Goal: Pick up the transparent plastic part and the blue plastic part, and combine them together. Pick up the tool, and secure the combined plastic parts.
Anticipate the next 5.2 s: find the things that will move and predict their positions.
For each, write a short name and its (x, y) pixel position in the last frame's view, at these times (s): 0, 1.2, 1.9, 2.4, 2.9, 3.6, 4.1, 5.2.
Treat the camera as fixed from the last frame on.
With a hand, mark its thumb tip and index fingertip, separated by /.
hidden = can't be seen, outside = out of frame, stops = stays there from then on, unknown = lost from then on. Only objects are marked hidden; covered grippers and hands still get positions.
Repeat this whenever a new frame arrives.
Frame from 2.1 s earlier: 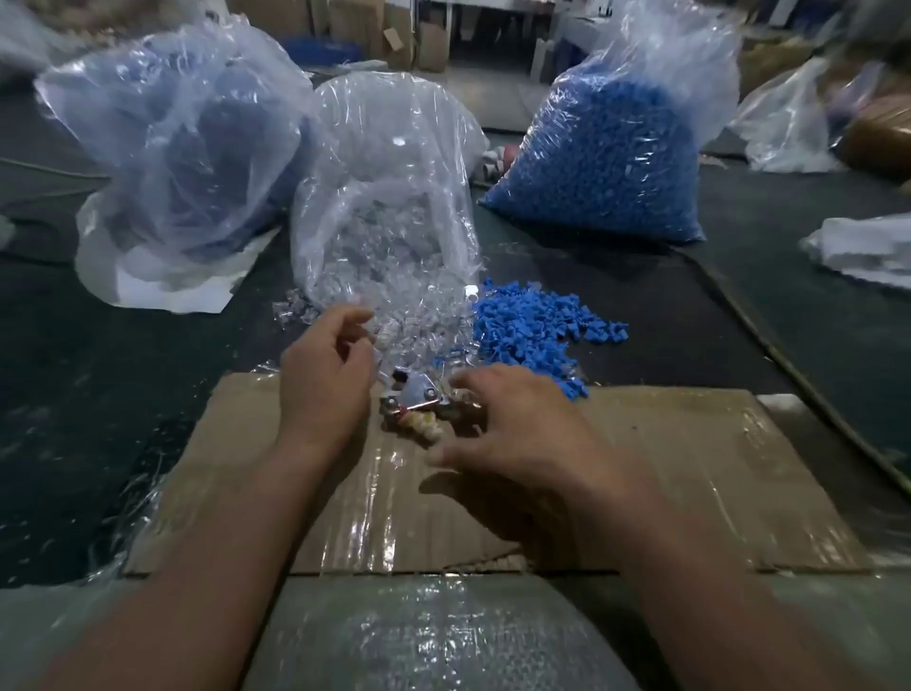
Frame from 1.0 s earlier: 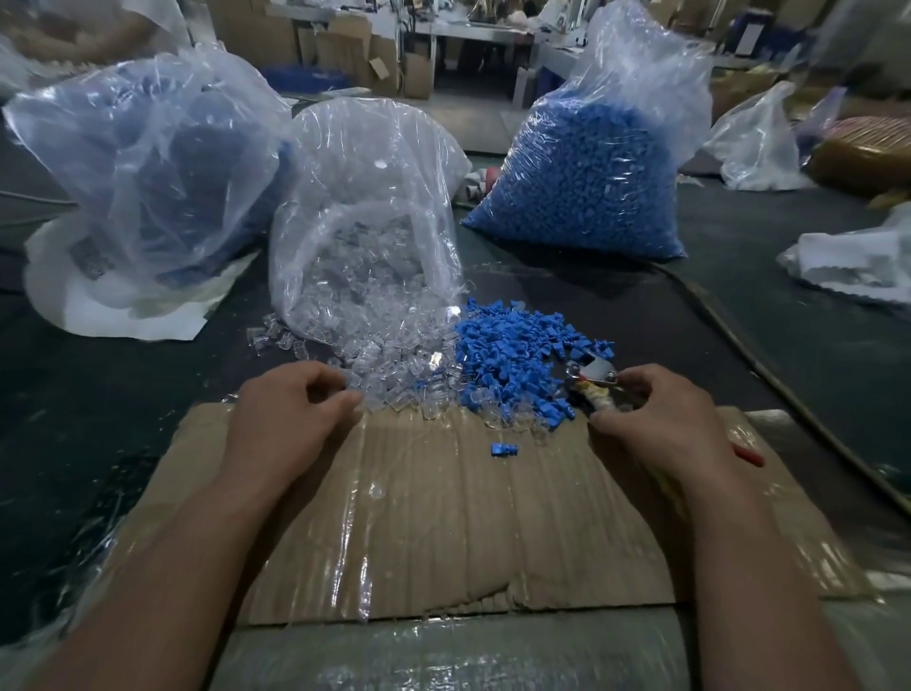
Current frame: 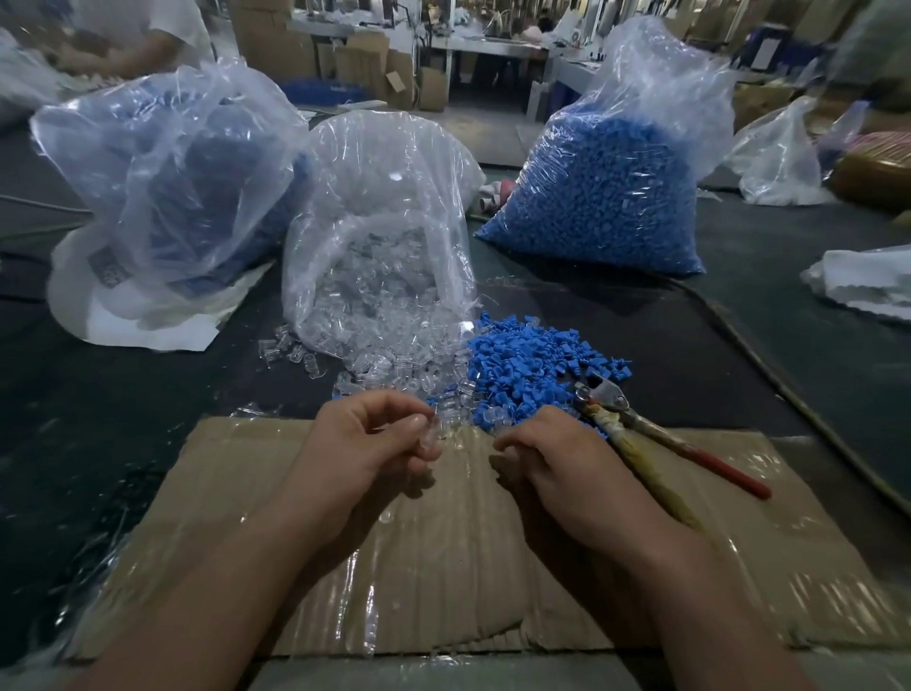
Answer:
metal pliers with red and yellow handles: (641, 442) (641, 442) (641, 442) (641, 442) (641, 442) (641, 442) (632, 433) (493, 434)
small blue plastic part: hidden hidden (460, 436) (462, 441) (461, 440) (450, 433) (437, 426) (419, 403)
small transparent plastic part: (431, 432) (454, 434) hidden hidden hidden hidden hidden (428, 412)
left hand: (429, 428)/(438, 422) (456, 461)/(476, 406) (467, 455)/(471, 433) (457, 467)/(464, 446) (457, 461)/(465, 445) (447, 451)/(451, 439) (435, 445)/(436, 435) (426, 415)/(433, 407)
right hand: (498, 435)/(481, 430) (453, 436)/(465, 445) (442, 453)/(439, 419) (458, 460)/(449, 411) (460, 457)/(458, 400) (592, 422)/(624, 368) (620, 471)/(632, 431) (484, 463)/(493, 431)

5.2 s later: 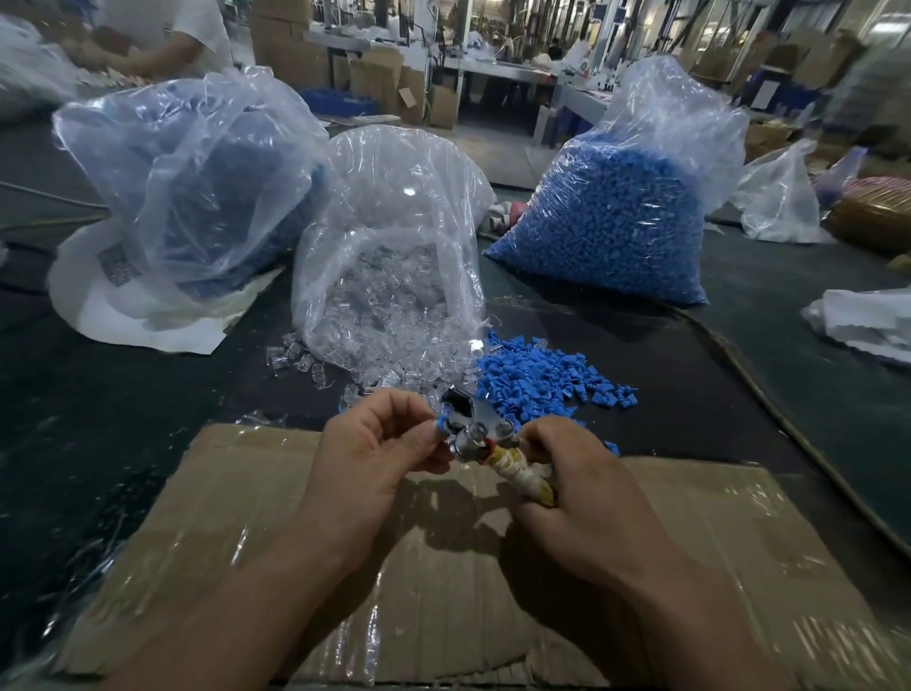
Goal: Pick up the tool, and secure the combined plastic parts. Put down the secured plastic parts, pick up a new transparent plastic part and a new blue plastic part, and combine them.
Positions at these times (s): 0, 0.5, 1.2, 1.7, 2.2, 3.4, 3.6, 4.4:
metal pliers with red and yellow handles: (510, 459) (504, 463) (511, 460) (503, 505) (500, 499) (513, 505) stops
small blue plastic part: (441, 425) (441, 429) (427, 416) (415, 672) stops
small transparent plastic part: (447, 433) (443, 428) (437, 423) (412, 643) stops
left hand: (440, 435)/(448, 426) (435, 432)/(439, 430) (419, 423)/(421, 420) (411, 536)/(404, 536) (419, 433)/(412, 413) (434, 436)/(437, 436) (434, 436)/(444, 417) (443, 447)/(444, 441)
right hand: (493, 486)/(505, 453) (492, 493)/(491, 466) (504, 487)/(494, 430) (486, 549)/(491, 487) (481, 557)/(484, 451) (536, 425)/(528, 407) (529, 423)/(526, 401) (511, 425)/(517, 413)

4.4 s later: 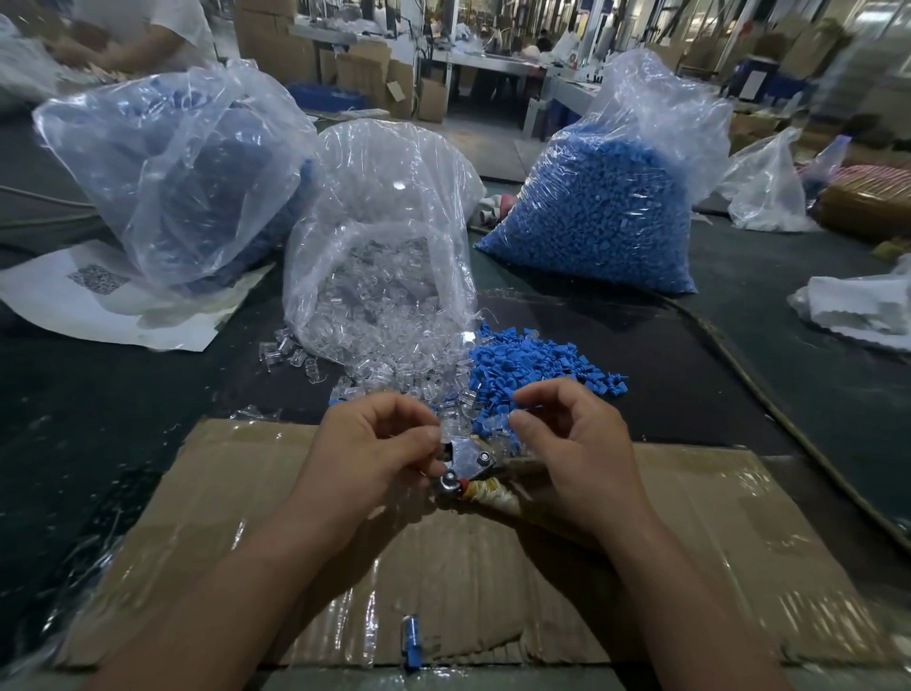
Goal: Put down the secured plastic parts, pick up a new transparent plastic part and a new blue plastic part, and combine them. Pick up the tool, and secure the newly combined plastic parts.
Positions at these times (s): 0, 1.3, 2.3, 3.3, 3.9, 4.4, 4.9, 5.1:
metal pliers with red and yellow handles: (495, 484) (495, 484) (495, 484) (495, 484) (497, 488) (505, 481) (510, 442) (509, 445)
small blue plastic part: hidden (463, 440) (464, 456) (465, 453) (436, 420) (425, 411) (438, 418) (438, 418)
small transparent plastic part: (443, 427) hidden hidden (460, 440) hidden hidden hidden hidden
left hand: (437, 436)/(438, 431) (457, 449)/(456, 439) (464, 470)/(465, 458) (459, 467)/(463, 454) (432, 436)/(434, 423) (417, 427)/(419, 418) (430, 424)/(434, 419) (433, 424)/(437, 421)
right hand: (504, 414)/(509, 401) (441, 458)/(449, 428) (458, 467)/(455, 421) (457, 466)/(456, 419) (503, 542)/(494, 441) (504, 481)/(507, 460) (502, 466)/(513, 432) (500, 468)/(505, 435)

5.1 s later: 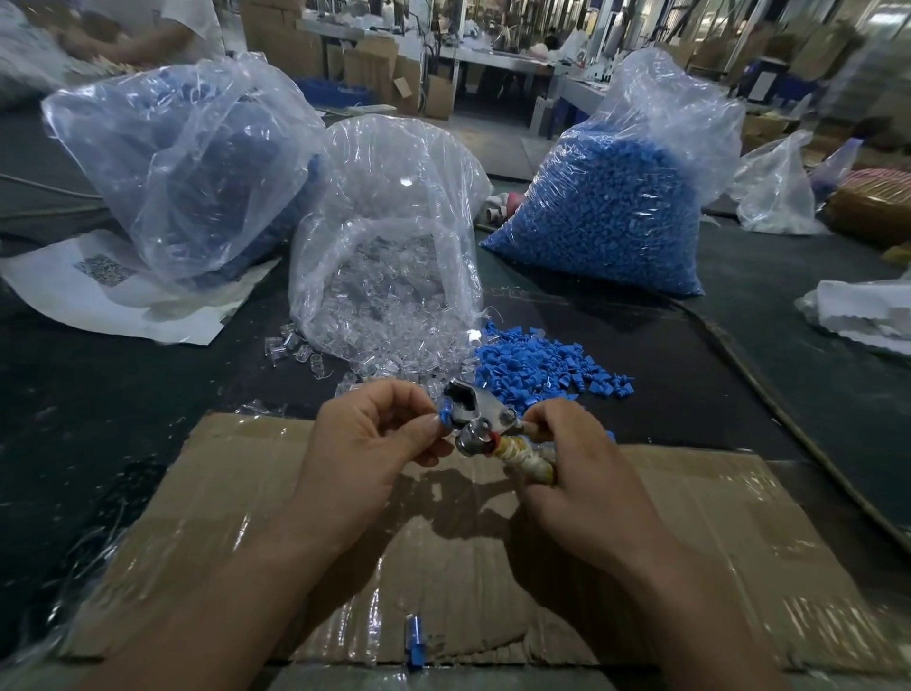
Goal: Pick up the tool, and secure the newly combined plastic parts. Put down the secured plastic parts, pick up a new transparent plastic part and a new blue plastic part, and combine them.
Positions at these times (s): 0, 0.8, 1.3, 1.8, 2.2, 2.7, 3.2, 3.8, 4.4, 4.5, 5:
metal pliers with red and yellow handles: (515, 445) (512, 453) (504, 507) (501, 495) (501, 491) (463, 487) stops
small blue plastic part: (444, 416) (444, 416) (410, 408) (405, 575) (433, 603) stops
small transparent plastic part: hidden (445, 403) (427, 476) (405, 563) (416, 607) stops
small transparent plastic part: hidden hidden hidden hidden hidden hidden (427, 406) (433, 412) (439, 424) (446, 428) hidden
left hand: (440, 423)/(444, 419) (438, 423)/(443, 417) (403, 415)/(404, 397) (414, 567)/(416, 551) (392, 411)/(383, 395) (408, 414)/(402, 406) (420, 410)/(424, 400) (427, 422)/(431, 409) (437, 429)/(439, 416) (450, 436)/(450, 425) (437, 438)/(436, 425)
right hand: (505, 467)/(511, 434) (505, 475)/(507, 463) (484, 535)/(487, 486) (471, 549)/(486, 466) (471, 545)/(483, 445) (503, 439)/(512, 433) (533, 398)/(525, 392) (518, 405)/(512, 417) (456, 428)/(473, 442) (459, 427)/(476, 439) (447, 438)/(431, 394)

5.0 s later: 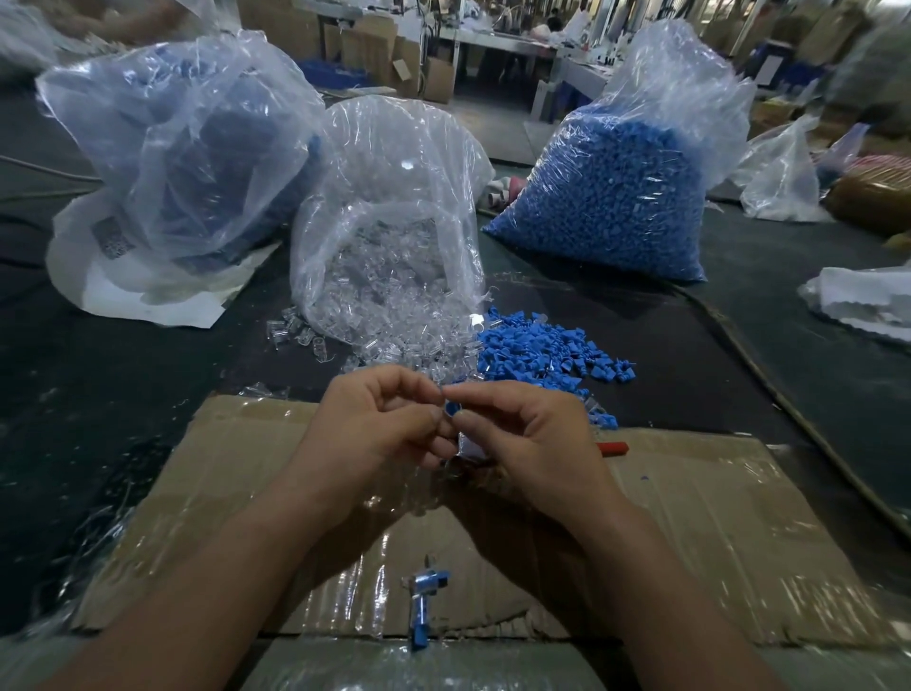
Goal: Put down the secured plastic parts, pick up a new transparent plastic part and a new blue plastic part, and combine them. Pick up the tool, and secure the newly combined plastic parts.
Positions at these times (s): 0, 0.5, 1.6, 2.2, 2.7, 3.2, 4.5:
metal pliers with red and yellow handles: (481, 459) (481, 459) (505, 475) (508, 434) (502, 406) (502, 405) (498, 462)
small blue plastic part: (453, 407) (456, 424) (433, 394) (421, 381) (427, 377) (429, 378) (435, 410)
left hand: (440, 419)/(440, 406) (451, 435)/(445, 425) (426, 409)/(425, 400) (418, 395)/(415, 383) (422, 386)/(421, 377) (423, 384)/(424, 379) (427, 427)/(429, 415)
right hand: (451, 420)/(435, 375) (448, 436)/(440, 388) (513, 522)/(508, 434) (525, 444)/(525, 433) (508, 435)/(513, 401) (506, 436)/(508, 398) (499, 498)/(492, 448)

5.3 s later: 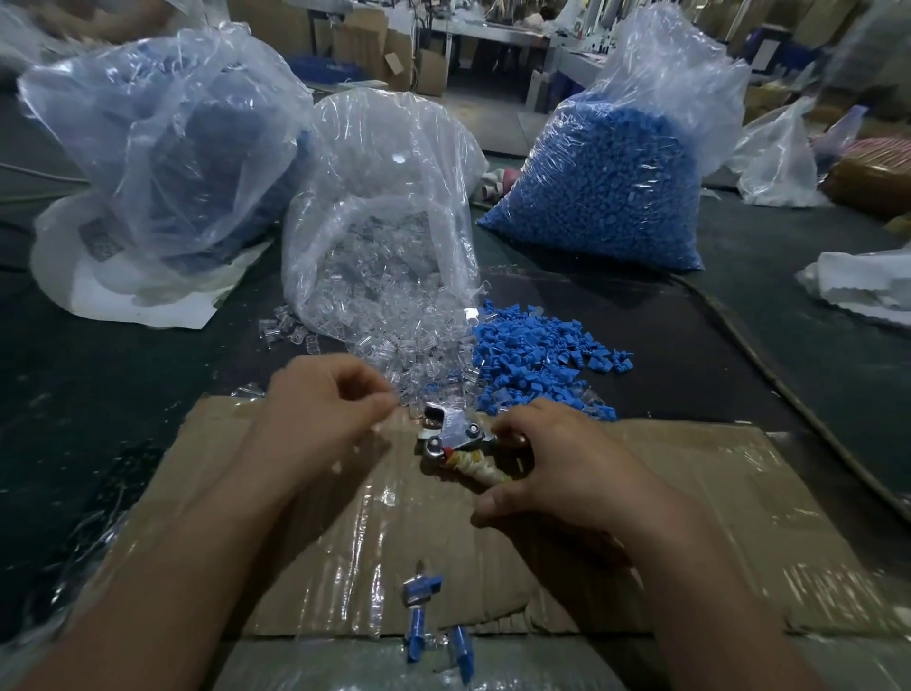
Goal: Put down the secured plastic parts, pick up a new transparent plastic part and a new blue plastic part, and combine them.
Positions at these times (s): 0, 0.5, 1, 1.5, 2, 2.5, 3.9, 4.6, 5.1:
metal pliers with red and yellow handles: (480, 459) (502, 470) stops
small blue plastic part: hidden hidden hidden hidden (469, 382) (476, 387) (451, 401) (451, 408) (451, 413)
small transparent plastic part: hidden hidden (416, 393) (426, 392) (447, 391) (452, 393) hidden hidden hidden
left hand: (395, 399)/(392, 405) (374, 386)/(366, 368) (411, 402)/(420, 387) (424, 409)/(431, 378) (452, 420)/(455, 387) (450, 419)/(453, 388) (443, 410)/(446, 398) (447, 422)/(456, 406) (448, 426)/(453, 416)
right hand: (461, 504)/(477, 421) (543, 370)/(558, 392) (521, 371)/(523, 333) (531, 358)/(519, 348) (466, 392)/(472, 378) (459, 402)/(450, 370) (431, 415)/(449, 418) (448, 414)/(436, 366) (450, 416)/(436, 384)

